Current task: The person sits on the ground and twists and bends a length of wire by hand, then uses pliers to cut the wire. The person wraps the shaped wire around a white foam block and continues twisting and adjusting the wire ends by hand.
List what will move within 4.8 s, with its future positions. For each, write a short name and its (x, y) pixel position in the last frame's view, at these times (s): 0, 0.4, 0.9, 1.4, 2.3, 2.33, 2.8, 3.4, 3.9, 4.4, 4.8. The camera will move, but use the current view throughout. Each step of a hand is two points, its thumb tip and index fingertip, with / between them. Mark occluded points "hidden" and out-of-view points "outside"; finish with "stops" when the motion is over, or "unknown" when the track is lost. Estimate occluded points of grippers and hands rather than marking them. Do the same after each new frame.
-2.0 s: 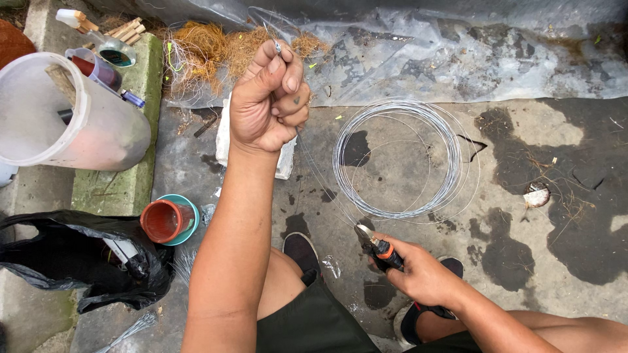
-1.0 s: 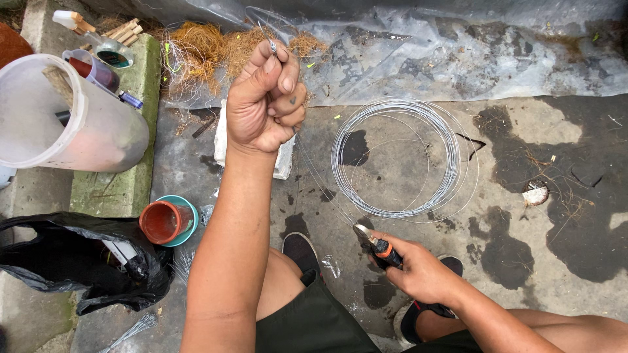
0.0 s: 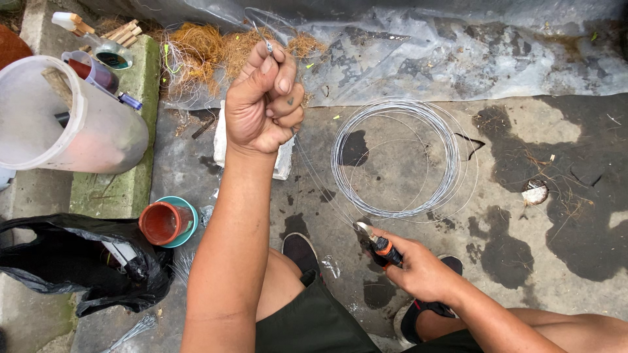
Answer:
orange and black wire cutters: (383, 248) (397, 228) (431, 210) (391, 224) (393, 224) (393, 224) (394, 224) (394, 225) (394, 225) (392, 219) (436, 251)
bundle of thin wire strands: (289, 123) (301, 107) (394, 112) (355, 101) (366, 105) (366, 105) (369, 108) (370, 108) (371, 108) (344, 90) (384, 147)
left hand: (266, 63)/(273, 61) (284, 66)/(289, 66) (401, 144)/(414, 144) (359, 121)/(377, 123) (365, 128)/(386, 131) (366, 129)/(386, 132) (370, 131)/(389, 134) (370, 132)/(389, 135) (372, 133)/(391, 136) (349, 116)/(366, 116) (385, 157)/(396, 164)
right hand: (393, 271)/(366, 229) (387, 242)/(378, 227) (398, 215)/(400, 204) (385, 245)/(374, 225) (386, 243)/(378, 220) (386, 243)/(378, 220) (386, 243)/(378, 219) (386, 244)/(378, 227) (390, 246)/(381, 234) (386, 231)/(393, 218) (409, 231)/(432, 230)

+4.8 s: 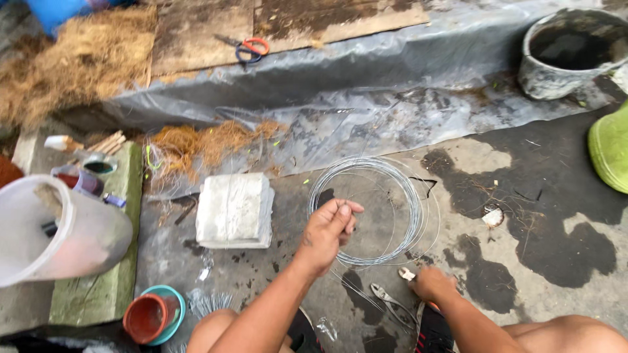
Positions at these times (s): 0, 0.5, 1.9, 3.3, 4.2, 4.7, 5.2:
grey metal pliers: (392, 304) (392, 304) (392, 304) (383, 294) (412, 207) (408, 239) (404, 242)
bundle of thin wire strands: (345, 199) (421, 216) (402, 229) (333, 195) (357, 209) (378, 255) (376, 258)
left hand: (347, 207)/(359, 212) (387, 253)/(398, 261) (395, 246)/(398, 241) (335, 189)/(345, 188) (362, 208)/(371, 209) (386, 246)/(385, 263) (389, 246)/(389, 263)
right hand: (394, 272)/(415, 267) (451, 179)/(438, 176) (410, 216)/(404, 216) (375, 304)/(381, 284) (405, 223)/(391, 208) (430, 245)/(403, 213) (423, 243)/(399, 212)

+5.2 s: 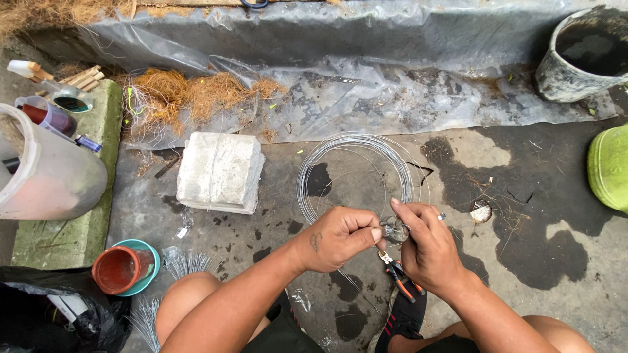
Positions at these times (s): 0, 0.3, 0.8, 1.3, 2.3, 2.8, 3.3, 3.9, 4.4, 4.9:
grey metal pliers: (396, 232) (396, 234) (399, 234) (395, 229) (389, 215) (386, 214) (381, 206) (374, 269) (377, 275) (377, 275)
bundle of thin wire strands: (363, 243) (363, 245) (368, 246) (369, 241) (365, 225) (356, 218) (355, 216) (337, 228) (338, 207) (353, 192)
left hand: (380, 234)/(376, 250) (380, 235)/(379, 252) (383, 237)/(377, 245) (380, 232)/(377, 236) (373, 217)/(374, 205) (366, 212)/(371, 190) (362, 206)/(369, 191) (354, 204)/(353, 194) (374, 235)/(379, 233) (359, 196)/(368, 197)
right hand: (413, 233)/(395, 200) (412, 235)/(394, 202) (409, 232)/(396, 201) (405, 232)/(391, 198) (398, 222)/(384, 192) (393, 229)/(384, 188) (394, 227)/(388, 186) (365, 274)/(374, 258) (394, 240)/(384, 244) (372, 223)/(364, 227)

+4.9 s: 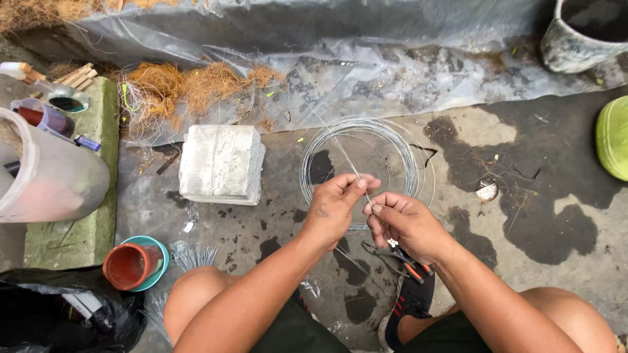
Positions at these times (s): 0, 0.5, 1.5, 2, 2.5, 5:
bundle of thin wire strands: (357, 176) (324, 151) (295, 165) (353, 143) (217, 159) (219, 159)
left hand: (363, 180)/(372, 181) (332, 159)/(341, 164) (274, 121)/(286, 129) (347, 166)/(354, 160) (221, 154)/(214, 157) unknown
right hand: (378, 207)/(370, 211) (359, 225)/(351, 230) (350, 261)/(344, 273) (357, 227)/(354, 212) (374, 246)/(369, 227) (578, 205)/(563, 182)

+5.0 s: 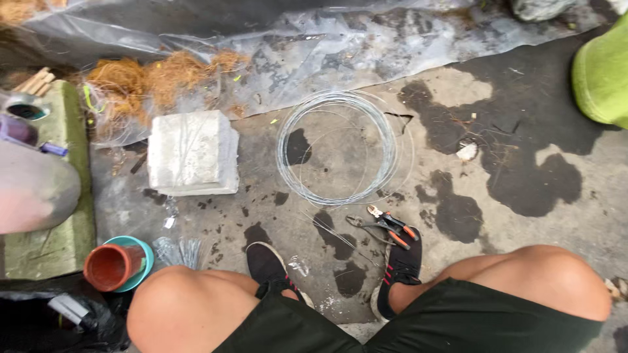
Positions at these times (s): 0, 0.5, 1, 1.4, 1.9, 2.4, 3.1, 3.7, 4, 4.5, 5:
bundle of thin wire strands: (339, 236) (339, 236) (339, 236) (339, 236) (339, 236) (328, 238) (285, 131) (263, 117) (259, 120) (289, 132) (306, 144)
single thin wire strand: (305, 123) (305, 123) (305, 123) (315, 151) (308, 148) (314, 155) (339, 140) (332, 192) (321, 168) (342, 149) (320, 162)
right hand: (536, 137)/(518, 115) (508, 116)/(485, 99) (459, 57)/(423, 49) (307, 142)/(309, 145) (296, 143)/(297, 139) (314, 131)/(320, 123) (354, 128)/(354, 131) (336, 202)/(336, 188) (339, 198)/(334, 190) (356, 184)/(345, 173) (338, 198)/(329, 185)

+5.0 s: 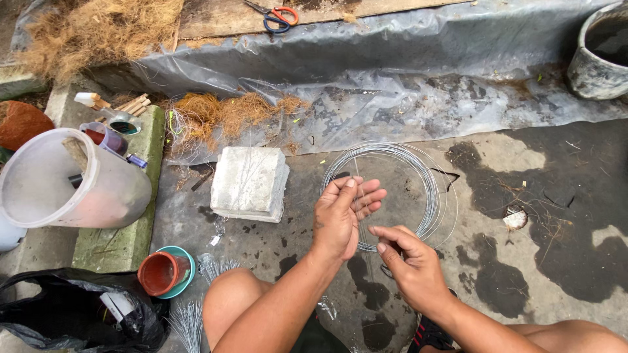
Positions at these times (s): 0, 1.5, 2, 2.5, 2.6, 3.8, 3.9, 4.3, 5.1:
bundle of thin wire strands: (355, 191) (353, 204) (343, 210) (326, 197) (323, 198) (339, 224) (338, 230) (348, 233) (352, 227)
single thin wire strand: (367, 211) (355, 214) (345, 219) hidden hidden hidden hidden hidden hidden
left hand: (349, 182)/(357, 181) (343, 176)/(348, 174) (327, 164)/(328, 161) (295, 150)/(296, 144) (292, 149)/(293, 144) (381, 240)/(393, 210) (378, 244)/(391, 224) (389, 245)/(389, 238) (386, 234)/(389, 226)
right hand: (380, 248)/(372, 234) (371, 243)/(364, 233) (369, 248)/(361, 240) (363, 254)/(355, 252) (362, 256)/(354, 254) (396, 239)/(392, 236) (398, 239)/(395, 235) (404, 237)/(403, 237) (410, 231)/(413, 224)

